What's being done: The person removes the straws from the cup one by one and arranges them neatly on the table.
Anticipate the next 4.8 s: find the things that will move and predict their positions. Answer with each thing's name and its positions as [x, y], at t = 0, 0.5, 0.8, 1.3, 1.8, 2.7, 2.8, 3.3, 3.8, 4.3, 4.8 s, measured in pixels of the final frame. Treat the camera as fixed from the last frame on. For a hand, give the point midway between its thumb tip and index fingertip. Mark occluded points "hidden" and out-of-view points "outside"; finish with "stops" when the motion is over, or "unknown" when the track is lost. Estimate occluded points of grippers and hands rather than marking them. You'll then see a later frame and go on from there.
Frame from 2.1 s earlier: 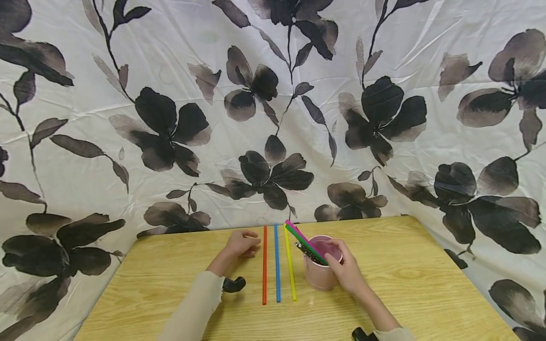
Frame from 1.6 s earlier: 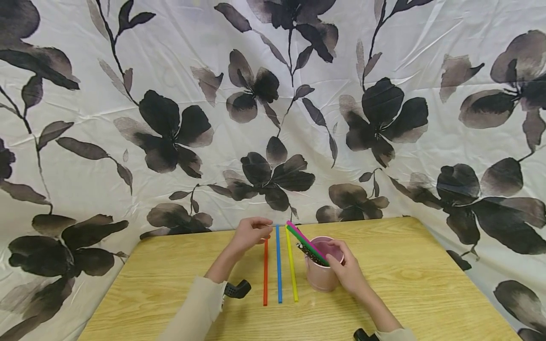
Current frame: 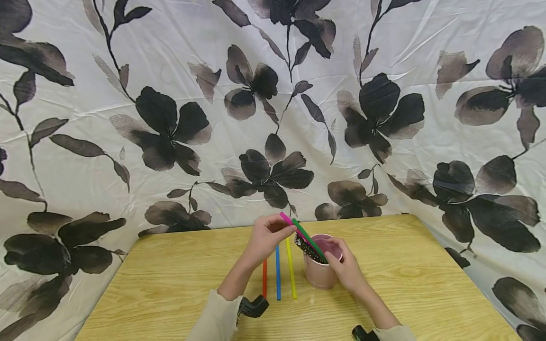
pink straw: [300, 235] [265, 206] [235, 208] [228, 222] [227, 228] [233, 250] [234, 253] [239, 263] [243, 266] [245, 267] [248, 264]
left hand: [287, 225] [243, 189] [214, 181] [210, 188] [212, 194] [230, 214] [232, 217] [238, 230] [241, 233] [245, 234] [247, 235]

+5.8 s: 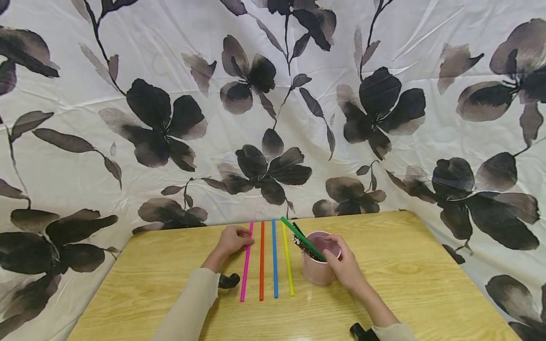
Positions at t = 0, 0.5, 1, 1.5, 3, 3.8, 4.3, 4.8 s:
green straw: [303, 239] [303, 239] [303, 239] [303, 239] [303, 239] [305, 240] [308, 238] [282, 219]
left hand: [246, 236] [245, 235] [245, 235] [245, 235] [268, 226] [293, 239] [298, 236] [261, 204]

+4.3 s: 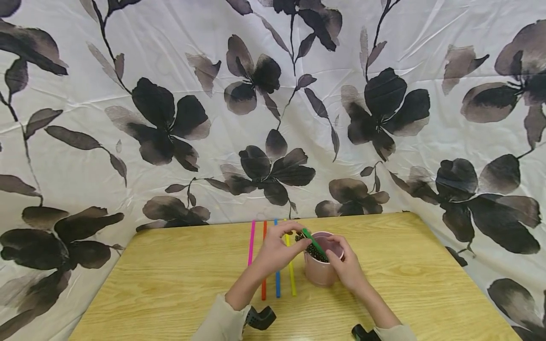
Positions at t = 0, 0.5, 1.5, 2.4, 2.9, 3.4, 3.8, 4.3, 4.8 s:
green straw: [311, 239] [285, 219] [216, 243] [216, 247] [220, 250] [228, 256] [233, 260] stops
left hand: [301, 236] [264, 203] [210, 202] [210, 212] [216, 219] [227, 226] [232, 231] [235, 233] [236, 236]

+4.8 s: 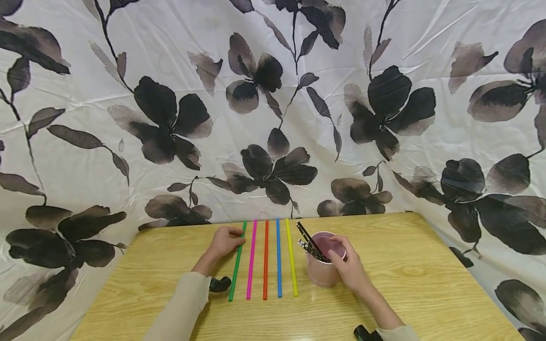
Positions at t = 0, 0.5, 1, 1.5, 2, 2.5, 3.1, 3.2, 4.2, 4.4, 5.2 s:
left hand: [238, 235] [239, 235] [238, 235] [238, 235] [238, 235] [231, 235] [238, 240] [243, 243] [294, 257] [294, 256] [297, 252]

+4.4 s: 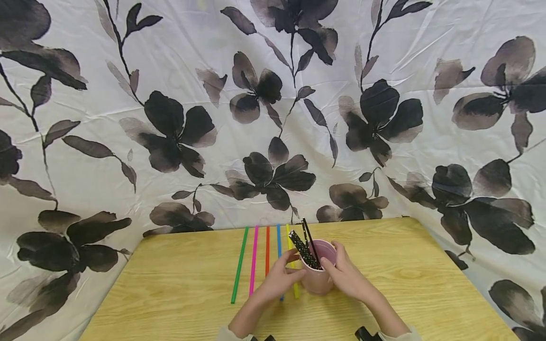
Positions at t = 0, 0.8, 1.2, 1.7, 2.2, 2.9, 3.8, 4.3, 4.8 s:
plain black straw: [312, 242] [317, 244] [317, 244] [316, 244] [317, 241] [317, 237] [314, 242] [313, 222] [329, 195]
right hand: [318, 247] [314, 251] [310, 243] [306, 242] [305, 233] [306, 227] [304, 241] [305, 208] [319, 182]

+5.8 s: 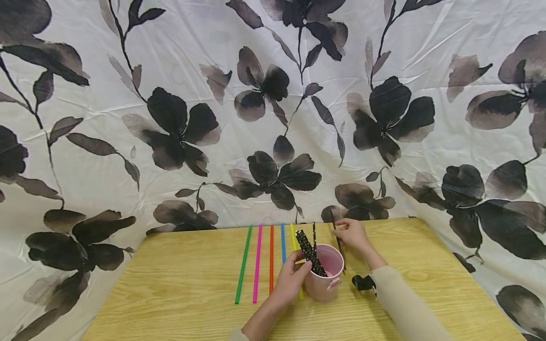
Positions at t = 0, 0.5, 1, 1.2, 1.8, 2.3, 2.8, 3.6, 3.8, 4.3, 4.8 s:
right hand: [325, 226] [326, 236] [325, 237] [326, 238] [325, 238] [324, 237] [324, 236] [316, 218] [312, 222] [304, 225] [304, 229]

